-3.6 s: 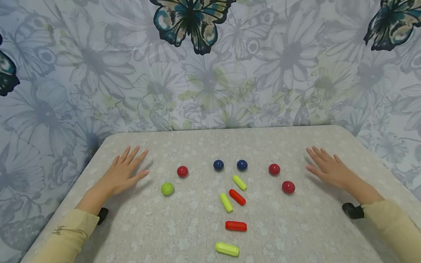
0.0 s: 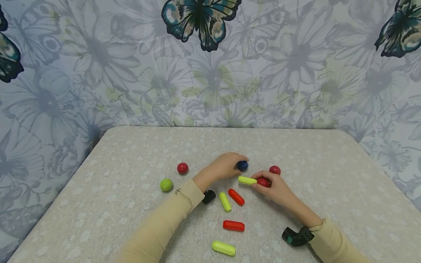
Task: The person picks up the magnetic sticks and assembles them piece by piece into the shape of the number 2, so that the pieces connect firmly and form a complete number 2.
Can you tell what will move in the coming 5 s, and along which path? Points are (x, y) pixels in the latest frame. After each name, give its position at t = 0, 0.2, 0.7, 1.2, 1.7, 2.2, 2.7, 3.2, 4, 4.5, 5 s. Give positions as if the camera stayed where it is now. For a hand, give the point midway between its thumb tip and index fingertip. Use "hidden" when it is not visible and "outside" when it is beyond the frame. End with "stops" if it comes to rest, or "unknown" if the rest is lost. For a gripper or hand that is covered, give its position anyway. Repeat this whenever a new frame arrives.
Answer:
red magnetic ball: (263, 183) (264, 182) (263, 181) (260, 181) (252, 179) (248, 179) (245, 176) (245, 172) (246, 178) stops
yellow magnetic stick: (247, 180) (248, 180) (248, 178) (244, 179) (238, 178) (233, 177) (231, 174) (231, 171) (232, 178) stops
blue magnetic ball: (243, 166) (240, 166) (231, 172) (230, 176) (223, 175) (219, 174) (216, 172) (216, 170) (218, 177) stops
red magnetic stick: (236, 197) (236, 197) (236, 197) (236, 197) (236, 197) (236, 197) (236, 196) (247, 188) (247, 195) stops
left hand: (239, 167) (237, 167) (227, 173) (226, 177) (226, 180) (223, 179) (221, 176) (221, 173) (221, 177) (198, 168) (184, 167)
right hand: (246, 183) (247, 182) (247, 181) (242, 181) (232, 180) (235, 176) (231, 199) (241, 189) (241, 181) stops

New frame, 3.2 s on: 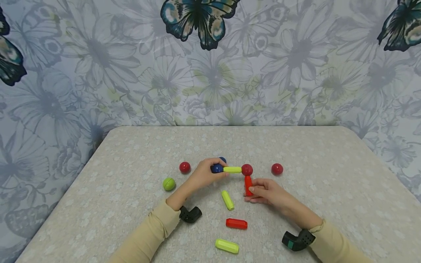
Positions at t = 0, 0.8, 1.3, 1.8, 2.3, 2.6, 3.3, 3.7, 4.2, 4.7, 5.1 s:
red magnetic ball: (185, 167) (185, 167) (186, 166) (187, 164) (235, 195) (241, 199) (245, 196) (250, 194) stops
yellow magnetic stick: (228, 200) (228, 200) (228, 200) (228, 200) (228, 200) (228, 200) (228, 200) (228, 200) (226, 197) (234, 194) (235, 194)
left hand: (223, 171) (223, 175) (199, 167) (186, 166) (232, 197) (239, 201) (242, 198) (229, 196) (217, 198) (225, 197) (226, 195)
right hand: (242, 187) (242, 179) (242, 179) (242, 179) (243, 177) (243, 176) (242, 175) (244, 175) (244, 175) (245, 173) (237, 187)

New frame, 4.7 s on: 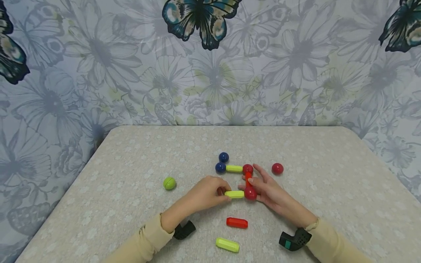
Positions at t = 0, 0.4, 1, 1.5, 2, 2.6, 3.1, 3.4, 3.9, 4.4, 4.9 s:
blue magnetic ball: (224, 157) (224, 157) (224, 157) (223, 157) (215, 171) (221, 193) stops
red magnetic stick: (237, 223) (237, 223) (237, 223) (237, 223) (237, 223) (237, 223) (237, 223) (237, 223) (237, 223) (238, 223) (219, 219)
left hand: (225, 197) (226, 195) (220, 167) (218, 157) (211, 172) (220, 194) (219, 193) (218, 192) (209, 198) (233, 224) (217, 215)
right hand: (246, 172) (237, 187) (237, 193) stops

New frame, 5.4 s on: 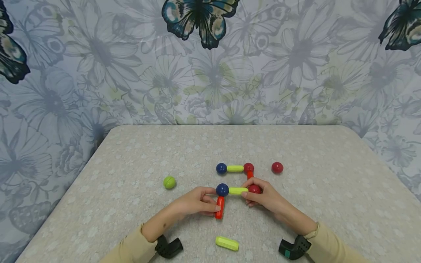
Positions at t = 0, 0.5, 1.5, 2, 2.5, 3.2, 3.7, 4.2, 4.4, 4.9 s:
green magnetic ball: (170, 183) (170, 183) (170, 183) (170, 183) (170, 183) (210, 220) (217, 225) (220, 224) (221, 225) (223, 227)
left hand: (215, 201) (217, 196) (213, 194) (203, 191) (166, 183) (207, 223) (214, 229) (218, 217) stops
right hand: (236, 191) (235, 188) (219, 194) (219, 194) (219, 195) (219, 194) (219, 192) (225, 190) (236, 210) (227, 252)

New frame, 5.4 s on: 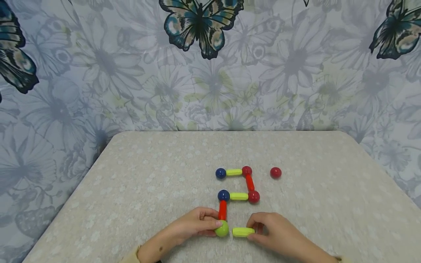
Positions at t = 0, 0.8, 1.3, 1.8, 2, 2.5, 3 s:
red magnetic ball: (276, 172) (276, 172) (276, 172) (275, 173) (275, 178) (258, 225) (257, 224)
right hand: (240, 236) (237, 229) (259, 192) (266, 173) (264, 179) (248, 225) (247, 224)

